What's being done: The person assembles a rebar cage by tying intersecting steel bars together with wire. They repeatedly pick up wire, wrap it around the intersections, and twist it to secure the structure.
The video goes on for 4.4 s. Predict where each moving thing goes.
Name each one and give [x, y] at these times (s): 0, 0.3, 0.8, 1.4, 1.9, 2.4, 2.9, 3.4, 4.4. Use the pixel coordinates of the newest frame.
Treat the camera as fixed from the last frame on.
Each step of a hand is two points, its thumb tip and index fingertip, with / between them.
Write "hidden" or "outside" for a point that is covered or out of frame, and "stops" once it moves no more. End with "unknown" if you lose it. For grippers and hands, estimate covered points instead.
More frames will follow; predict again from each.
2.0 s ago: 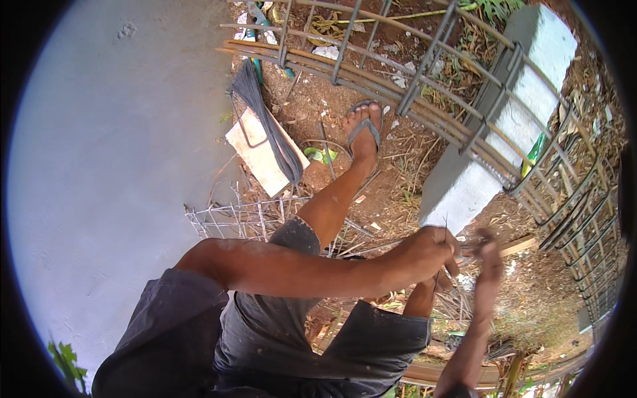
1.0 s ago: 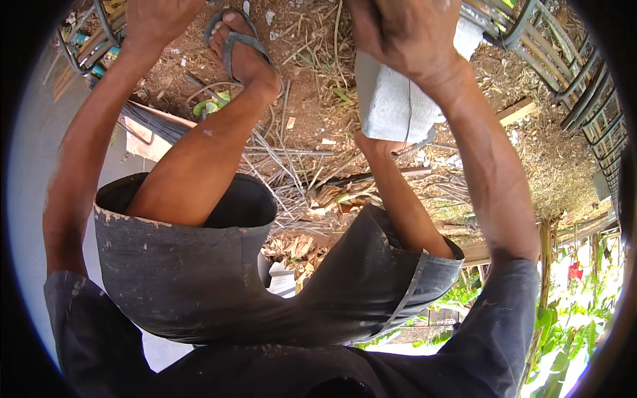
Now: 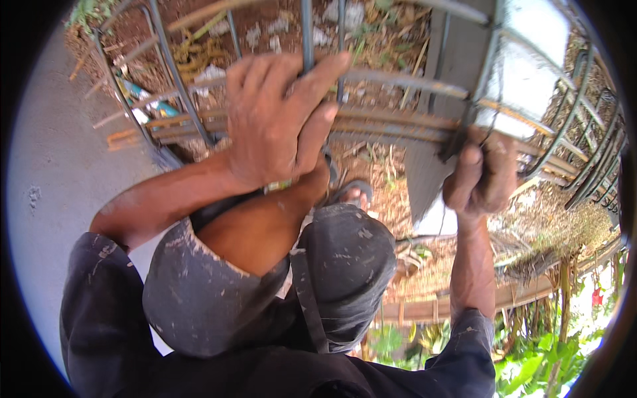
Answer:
thin tie wire: [498, 99] [491, 99] [492, 85] [549, 116] hidden hidden hidden hidden hidden
left hand: [326, 107]/[346, 61] [326, 97]/[339, 51] [270, 273]/[276, 254] [107, 150]/[116, 123] [133, 110]/[134, 98] [142, 91]/[137, 85] [145, 83]/[143, 73] [142, 85]/[139, 75] [140, 85]/[139, 80]
right hand: [468, 138]/[466, 129] [477, 133]/[473, 117] [495, 101]/[490, 74] [531, 147]/[548, 101] [261, 210]/[240, 170] [211, 163]/[206, 138] [189, 151]/[190, 123] [190, 143]/[195, 113] [175, 112]/[169, 99]

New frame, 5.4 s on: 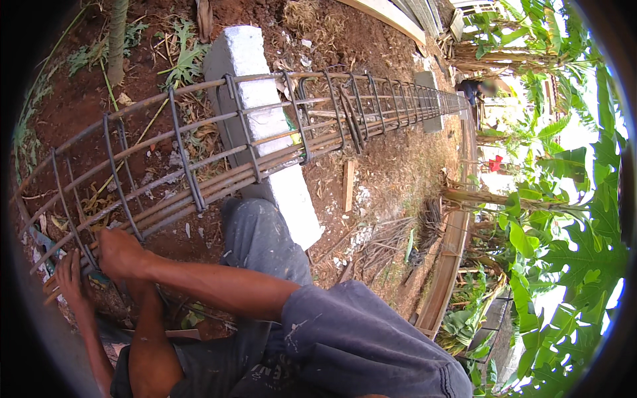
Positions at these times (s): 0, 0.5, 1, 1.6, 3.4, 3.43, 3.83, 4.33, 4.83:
thin tie wire: hidden hidden [157, 275] [139, 264] [85, 226] [85, 227] [83, 240] [84, 242] [86, 231]
left hand: [78, 275]/[73, 251] [85, 278]/[77, 250] [63, 223]/[57, 208] [93, 194]/[92, 194] [69, 206]/[73, 213] [69, 209]/[73, 216] [72, 247]/[76, 245] [78, 259]/[77, 248] [84, 237]/[75, 205]
right hand: [108, 255]/[107, 248] [107, 241]/[105, 224] [108, 232]/[104, 215] [106, 238]/[104, 217] [99, 240]/[97, 241] [98, 240]/[96, 242] [88, 233]/[89, 230] [83, 234]/[94, 226] [85, 235]/[94, 227]

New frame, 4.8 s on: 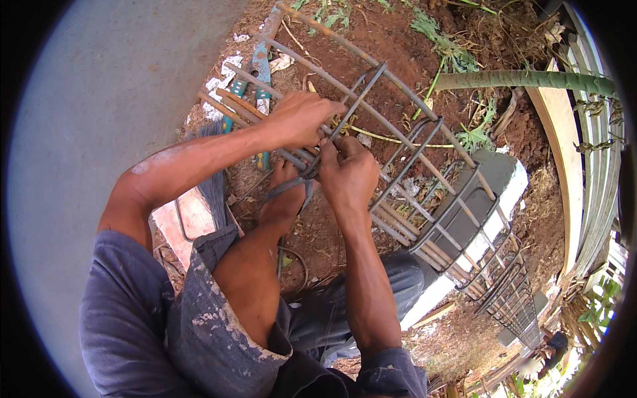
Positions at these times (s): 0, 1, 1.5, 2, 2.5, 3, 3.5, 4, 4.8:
thin tie wire: [325, 137] [349, 135] [360, 137] hidden hidden hidden hidden hidden hidden
long-handled steel pincers: [500, 287] [500, 287] [500, 287] [500, 287] [502, 276] [471, 184] [399, 128] [395, 121] [381, 114]
left hand: [315, 135]/[337, 110] [342, 133]/[356, 117] [337, 134]/[346, 104] [296, 129]/[300, 104] [286, 143]/[288, 132] [362, 194]/[382, 183] [374, 195]/[384, 184] [352, 161]/[344, 134] [346, 143]/[346, 135]
right hand: [328, 142]/[336, 147] [369, 136]/[356, 137] [361, 141]/[365, 139] [482, 273]/[491, 267] [491, 284]/[496, 287] [484, 226]/[479, 186] [452, 142]/[405, 123] [441, 135]/[406, 120] [417, 130]/[397, 119]

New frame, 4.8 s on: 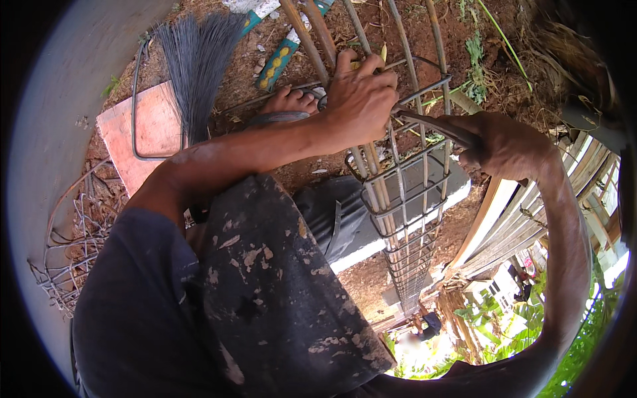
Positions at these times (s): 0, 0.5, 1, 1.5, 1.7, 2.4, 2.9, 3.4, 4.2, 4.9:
long-handled steel pincers: [448, 130] [474, 171] [472, 126] [438, 178] [436, 181] [471, 152] [448, 125] [433, 136] [419, 193] [459, 160]
left hand: [380, 112]/[384, 105] [434, 159]/[455, 125] [445, 135]/[454, 108] [447, 192]/[479, 171] [447, 182]/[475, 155] [450, 149]/[467, 126] [389, 78]/[394, 59] [376, 85]/[379, 67] [432, 185]/[465, 177] [444, 163]/[467, 131]
right hand: [462, 158]/[445, 132] [457, 176]/[470, 169] [489, 110]/[501, 117] [446, 193]/[439, 195] [457, 176]/[451, 183] [496, 140]/[492, 131] [496, 138]/[486, 120] [472, 171]/[461, 154] [444, 191]/[441, 208] [475, 154]/[489, 146]

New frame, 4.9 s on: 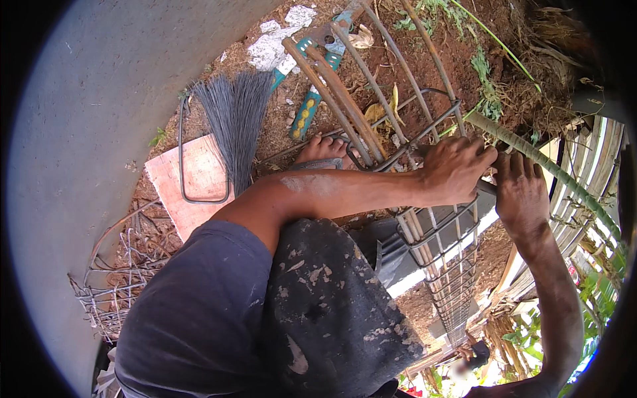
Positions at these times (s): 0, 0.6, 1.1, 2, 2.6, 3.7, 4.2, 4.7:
thin tie wire: hidden hidden hidden [403, 245] [433, 199] [385, 202] [382, 164] [390, 160]
long-handled steel pincers: [478, 181] [426, 272] [383, 290] hidden hidden hidden hidden hidden
left hand: [465, 187]/[481, 152] [414, 268]/[423, 258] [368, 303]/[373, 300] [390, 235]/[408, 233] [428, 76]/[423, 68] [432, 102]/[413, 89] [441, 120]/[442, 106] [453, 115]/[445, 102]
right hand: [491, 172]/[503, 161] [408, 285]/[422, 279] [356, 319]/[376, 298] [405, 256]/[402, 246] [437, 191]/[434, 178] [408, 141]/[406, 129] [406, 121]/[408, 110] [415, 128]/[405, 117]

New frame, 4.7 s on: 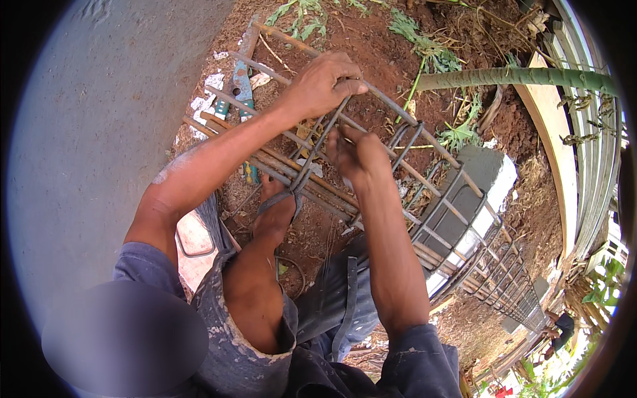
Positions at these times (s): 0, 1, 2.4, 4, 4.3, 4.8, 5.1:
thin tie wire: [336, 169] [340, 127] [340, 129] [338, 121] [351, 115] [347, 115] [345, 121]
left hand: [364, 91]/[357, 83] [341, 114]/[336, 115] [340, 123]/[322, 115] [334, 106]/[341, 101] [331, 114]/[333, 111] [338, 115]/[342, 107] [342, 121]/[337, 109]
right hand: [344, 126]/[337, 120] [340, 124]/[333, 129] [341, 129]/[338, 124] [335, 129]/[336, 132] [356, 121]/[355, 118] [355, 114]/[354, 113] [358, 120]/[353, 116]

